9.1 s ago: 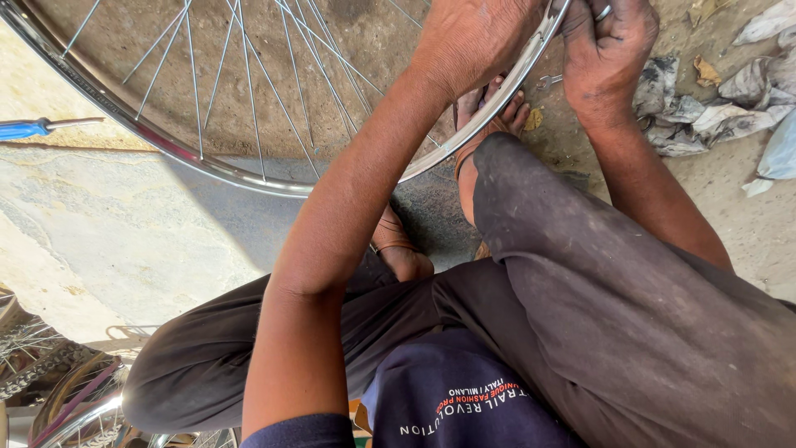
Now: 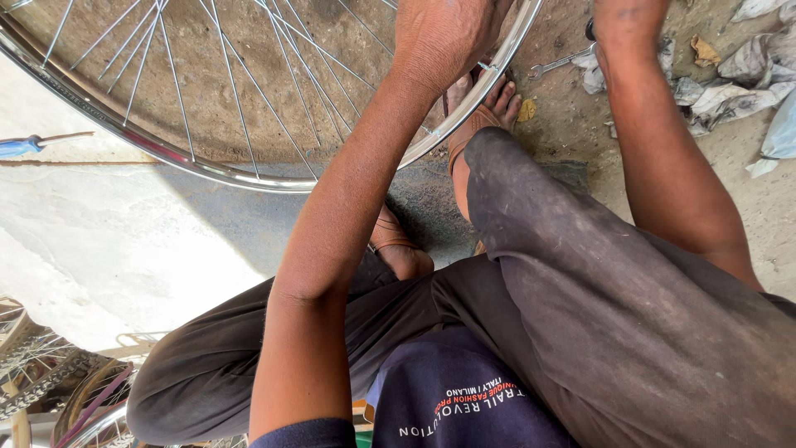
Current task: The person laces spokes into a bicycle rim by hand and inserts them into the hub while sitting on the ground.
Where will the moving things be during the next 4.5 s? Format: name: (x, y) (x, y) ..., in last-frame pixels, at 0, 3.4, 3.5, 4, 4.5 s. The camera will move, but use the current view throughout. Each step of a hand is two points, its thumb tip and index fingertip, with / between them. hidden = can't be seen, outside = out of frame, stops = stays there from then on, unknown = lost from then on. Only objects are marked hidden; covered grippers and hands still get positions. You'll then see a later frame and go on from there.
left hand: (497, 12)/outside (511, 8)/outside (514, 14)/(507, 6) unknown

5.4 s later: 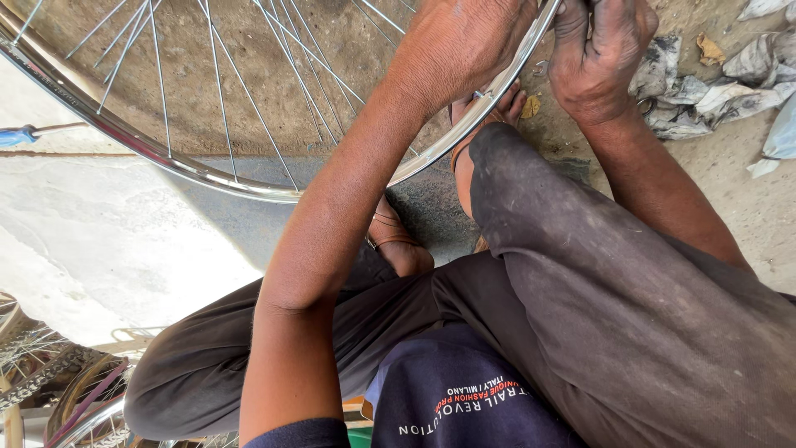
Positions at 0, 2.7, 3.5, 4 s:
spoked bicycle wheel: (267, 68) (261, 16) (259, 22) hidden
left hand: (534, 10)/outside outside outside unknown
right hand: outside (560, 157)/(552, 152) (574, 130)/(560, 120) (605, 54)/(583, 41)

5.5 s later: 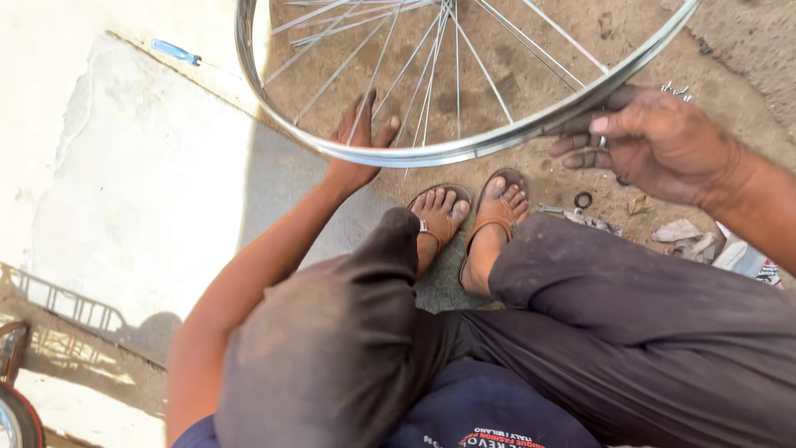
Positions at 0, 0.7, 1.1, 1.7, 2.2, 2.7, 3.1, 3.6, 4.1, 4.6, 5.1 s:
spoked bicycle wheel: (450, 37) outside outside outside outside outside outside outside outside (437, 8) outside
left hand: (398, 129)/(372, 92) (414, 10)/outside outside outside outside outside/(444, 5) (454, 27)/(438, 19) (392, 60)/(375, 57) (427, 22)/(419, 17) (389, 46)/(369, 37) (409, 3)/outside
right hand: (599, 122)/(559, 112) (609, 94)/(577, 88) (589, 17)/outside outside outside outside outside (528, 36)/(532, 25) (447, 32)/outside (547, 56)/(556, 46) (473, 23)/outside

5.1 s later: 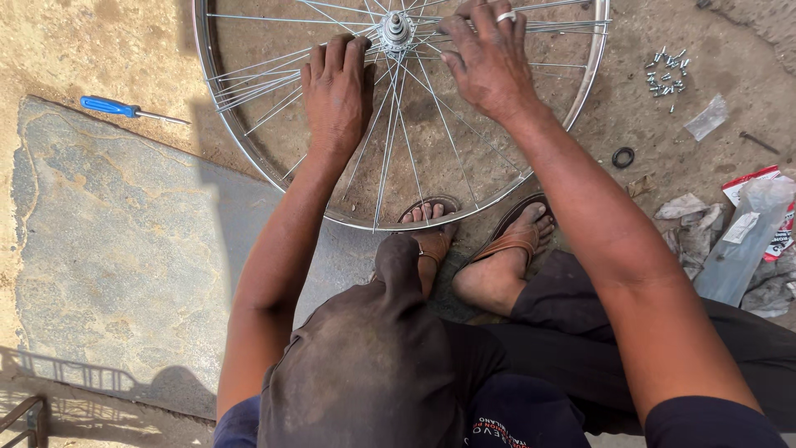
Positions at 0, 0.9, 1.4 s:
left hand: (374, 62)/(364, 43) (368, 85)/(350, 78) (397, 110)/(368, 98)
right hand: (449, 58)/(452, 27) (425, 66)/(451, 31) (428, 90)/(447, 82)

